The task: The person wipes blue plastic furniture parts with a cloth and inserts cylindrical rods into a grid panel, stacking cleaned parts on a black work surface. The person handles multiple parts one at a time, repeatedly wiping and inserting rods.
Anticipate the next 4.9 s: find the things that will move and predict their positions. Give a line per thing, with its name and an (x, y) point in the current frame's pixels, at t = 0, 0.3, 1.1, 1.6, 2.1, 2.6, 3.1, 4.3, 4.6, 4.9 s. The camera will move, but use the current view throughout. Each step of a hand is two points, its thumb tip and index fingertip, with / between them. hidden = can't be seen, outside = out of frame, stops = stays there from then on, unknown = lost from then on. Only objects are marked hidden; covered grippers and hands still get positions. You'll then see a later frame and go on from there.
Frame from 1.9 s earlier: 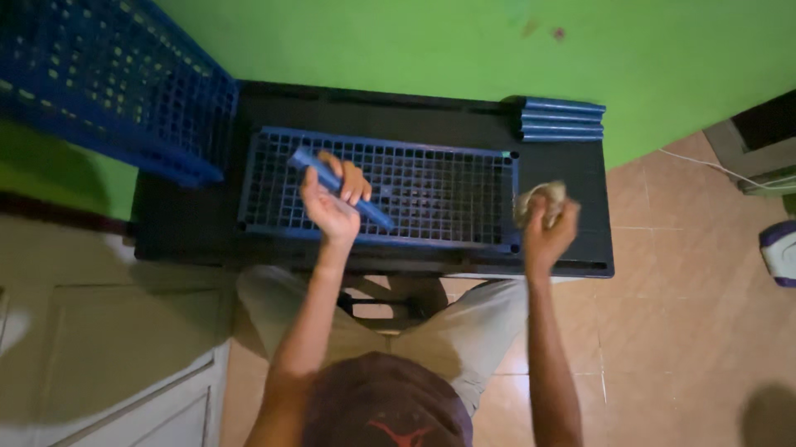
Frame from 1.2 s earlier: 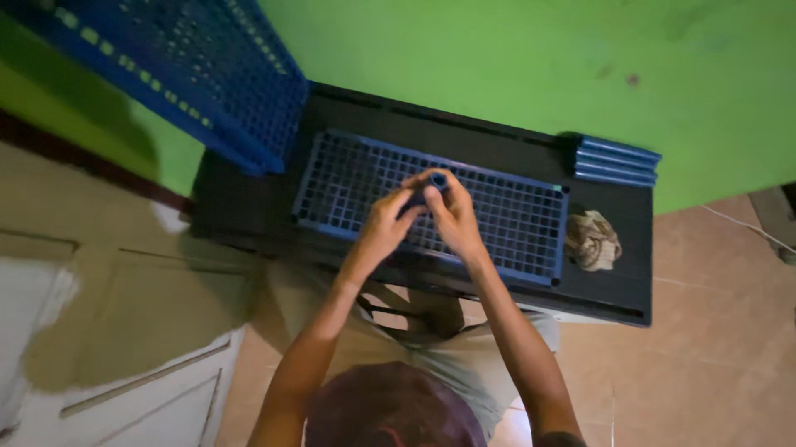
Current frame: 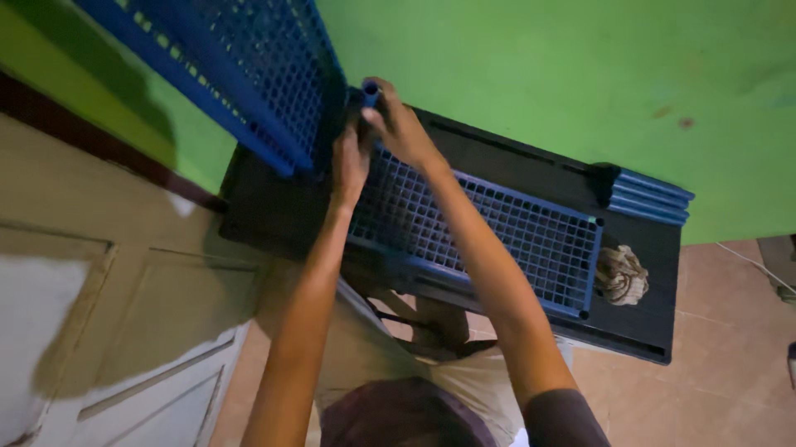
beige crumpled cloth: (621, 274) (622, 264) (405, 12) (353, 4) (511, 150) (598, 276) (593, 275) (624, 266) (493, 248) (468, 277)
blue plastic rod: (647, 214) (647, 214) (647, 214) (647, 214) (647, 214) (647, 214) (642, 216) (508, 230) (489, 227) (471, 238)
left hand: (372, 134)/(360, 111) (367, 124)/(357, 114) (372, 129)/(360, 116) (372, 132)/(359, 117) (371, 131)/(363, 127) (388, 138)/(360, 128) (613, 208)/(623, 199) (498, 214)/(500, 194) (515, 245)/(514, 216) (485, 221)/(488, 207)
right hand: (372, 109)/(384, 78) (602, 204)/(612, 198) (398, 19)/(412, 2) (358, 34)/outside (523, 158)/(524, 142) (603, 284)/(622, 285) (606, 286)/(624, 287) (638, 273)/(641, 262) (504, 266)/(522, 232) (482, 297)/(486, 266)

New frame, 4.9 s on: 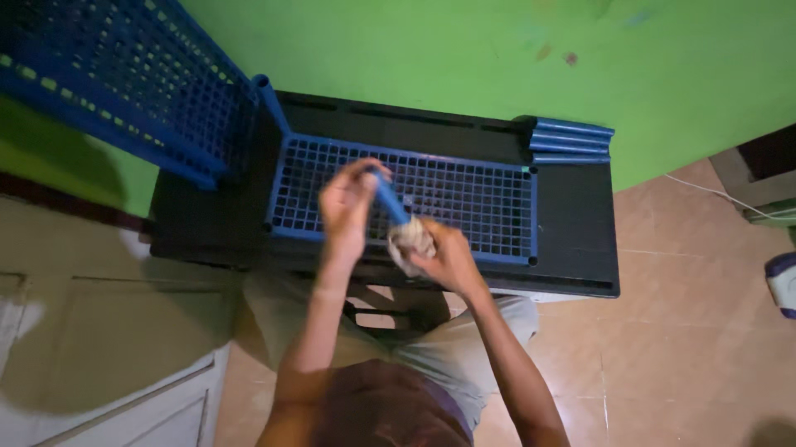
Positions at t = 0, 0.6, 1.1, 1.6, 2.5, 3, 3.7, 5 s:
beige crumpled cloth: (409, 245) (413, 268) (463, 228) (465, 218) (428, 248) (415, 225) (422, 211) (170, 188)
blue plastic rod: (391, 202) (379, 205) (410, 228) (389, 243) (354, 203) (299, 204) (218, 192) hidden
left hand: (375, 176)/(380, 163) (344, 188)/(379, 195) (410, 237)/(410, 223) (376, 205)/(398, 231) (316, 181)/(344, 188) (279, 190)/(296, 186) (214, 191)/(231, 187) (268, 181)/(261, 176)
right hand: (408, 256)/(407, 226) (417, 270)/(414, 265) (457, 231)/(467, 211) (464, 224)/(458, 216) (425, 239)/(423, 236) (410, 222)/(407, 217) (427, 198)/(423, 198) (173, 189)/(167, 158)

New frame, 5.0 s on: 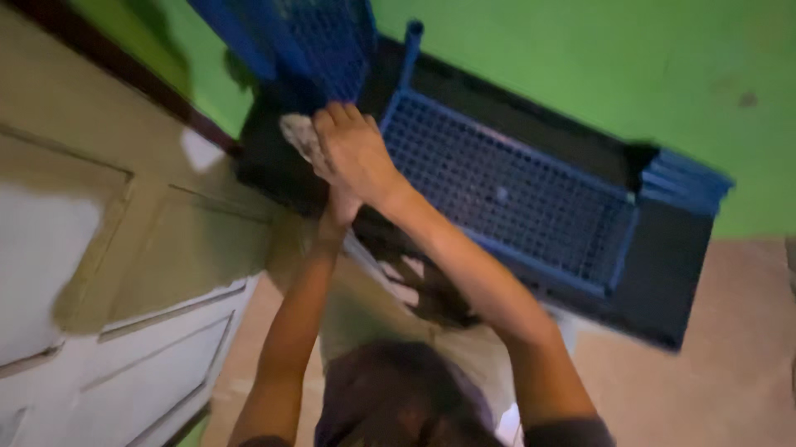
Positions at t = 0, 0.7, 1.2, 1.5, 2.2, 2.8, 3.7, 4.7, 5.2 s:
beige crumpled cloth: (302, 139) (418, 125) (642, 296) (624, 282) (663, 277) (645, 271) (676, 272) (504, 279) (560, 303)
blue plastic rod: hidden (350, 157) (341, 164) (339, 162) (338, 169) stops
blue plastic rod: (678, 202) (678, 202) (678, 202) (678, 202) (678, 202) (683, 208) (570, 220) (515, 218) (485, 203)
left hand: (372, 149)/(365, 141) (371, 151)/(366, 157) (367, 165)/(360, 165) (372, 173)/(360, 167) (429, 220)/(419, 210) (661, 181)/(656, 158) (558, 191)/(563, 170) (504, 180)/(526, 176) (440, 156)/(464, 146)
right hand: (305, 141)/(310, 107) (431, 144)/(429, 117) (654, 290)/(650, 280) (628, 275)/(624, 273) (658, 274)/(664, 281) (641, 273)/(656, 278) (679, 272)/(680, 261) (500, 280)/(504, 266) (568, 304)/(576, 291)

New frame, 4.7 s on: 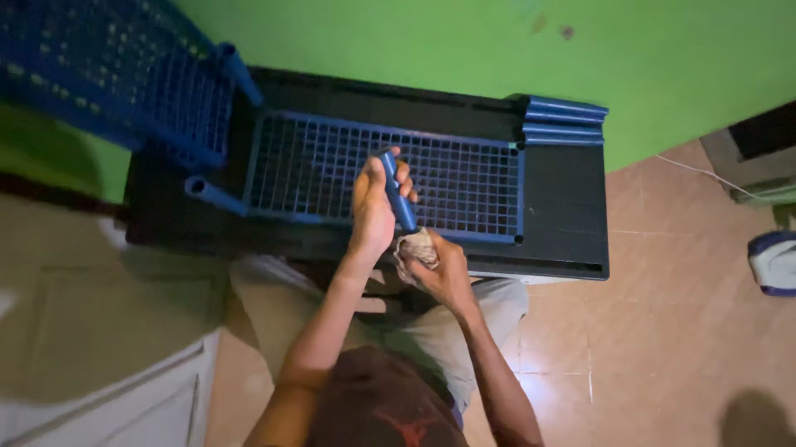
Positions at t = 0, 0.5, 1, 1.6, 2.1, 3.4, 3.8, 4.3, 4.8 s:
beige crumpled cloth: (415, 253) (473, 259) (437, 252) (460, 245) (450, 237) (463, 265) (567, 249) (564, 243) (562, 241)
blue plastic rod: (398, 194) (376, 188) (378, 195) (388, 196) (418, 231) (448, 193) (536, 108) (550, 103) (552, 104)
left hand: (369, 161)/(395, 152) (317, 156)/(338, 141) (311, 171)/(332, 159) (381, 181)/(391, 170) (430, 244)/(423, 215) (442, 168)/(461, 178) (548, 93)/(546, 82) (569, 97)/(564, 89) (576, 100)/(573, 91)
right hand: (410, 255)/(413, 241) (480, 258)/(483, 243) (430, 238)/(437, 232) (468, 230)/(466, 228) (443, 241)/(441, 217) (466, 264)/(463, 247) (579, 243)/(580, 235) (576, 236)/(574, 233) (574, 235)/(573, 233)

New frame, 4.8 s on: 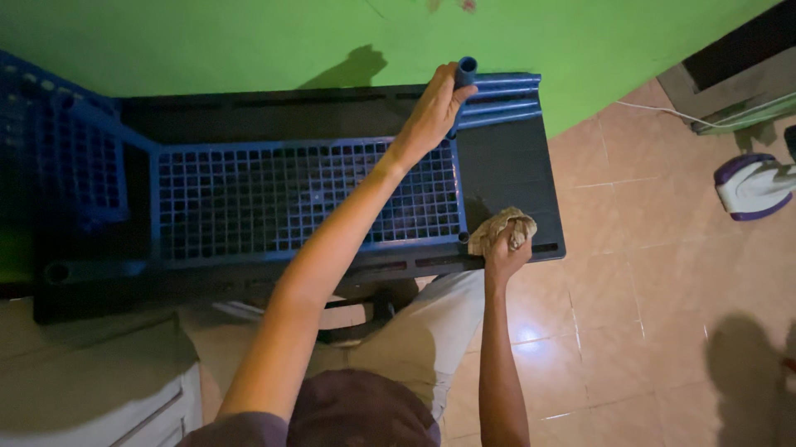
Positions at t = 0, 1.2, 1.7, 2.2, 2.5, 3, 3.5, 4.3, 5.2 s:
beige crumpled cloth: (502, 231) (620, 30) (499, 17) (549, 106) (494, 202) (518, 200) (535, 204) (402, 244) (339, 269)
blue plastic rod: (459, 94) (479, 108) (478, 113) (481, 110) (471, 111) stops
blue plastic rod: (500, 118) (500, 118) (500, 118) (500, 118) (500, 118) (521, 129) (491, 199) (369, 256) (287, 214)
left hand: (478, 88)/(476, 78) (483, 117)/(477, 89) (484, 125)/(473, 113) (482, 118)/(480, 92) (477, 145)/(474, 129) (507, 129)/(507, 122) (469, 218)/(470, 202) (366, 272)/(364, 260) (252, 204)/(288, 200)
right hand: (512, 223)/(512, 221) (592, 27)/(604, 7) (499, 30)/(504, 34) (548, 96)/(535, 104) (494, 204)/(507, 194) (516, 201)/(523, 192) (543, 201)/(544, 191) (392, 243)/(386, 238) (345, 282)/(332, 267)

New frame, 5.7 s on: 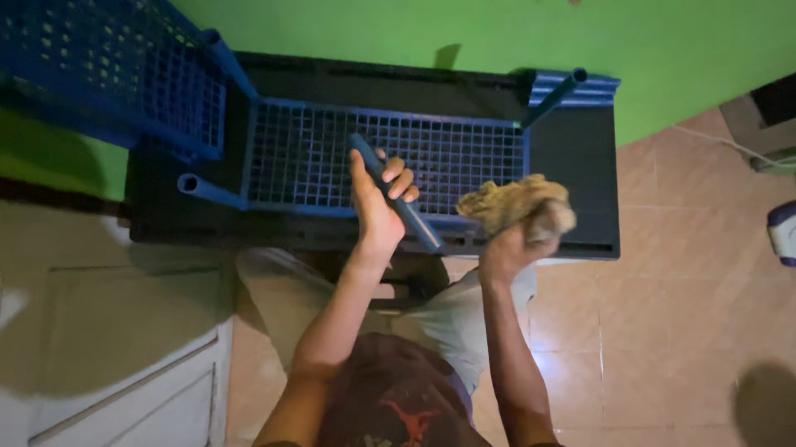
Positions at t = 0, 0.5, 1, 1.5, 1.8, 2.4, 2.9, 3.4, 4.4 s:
beige crumpled cloth: (520, 206) (443, 242) (487, 219) (483, 224) (454, 256) (589, 227) (603, 223) (669, 179) (565, 179)
blue plastic rod: (396, 194) (362, 186) (415, 187) (419, 182) (405, 171) (536, 190) (548, 201) (560, 210) (536, 223)
left hand: (352, 156)/(379, 161) (296, 164)/(332, 166) (408, 179)/(356, 152) (402, 168)/(427, 178) (378, 153)/(411, 152) (540, 197)/(543, 182) (548, 215)/(557, 191) (556, 227)/(568, 202) (541, 228)/(541, 210)
right hand: (503, 216)/(513, 205) (439, 242)/(443, 228) (475, 209)/(477, 211) (482, 228)/(476, 214) (455, 257)/(453, 244) (605, 220)/(610, 213) (625, 215)/(632, 208) (662, 174)/(673, 171) (563, 177)/(571, 162)

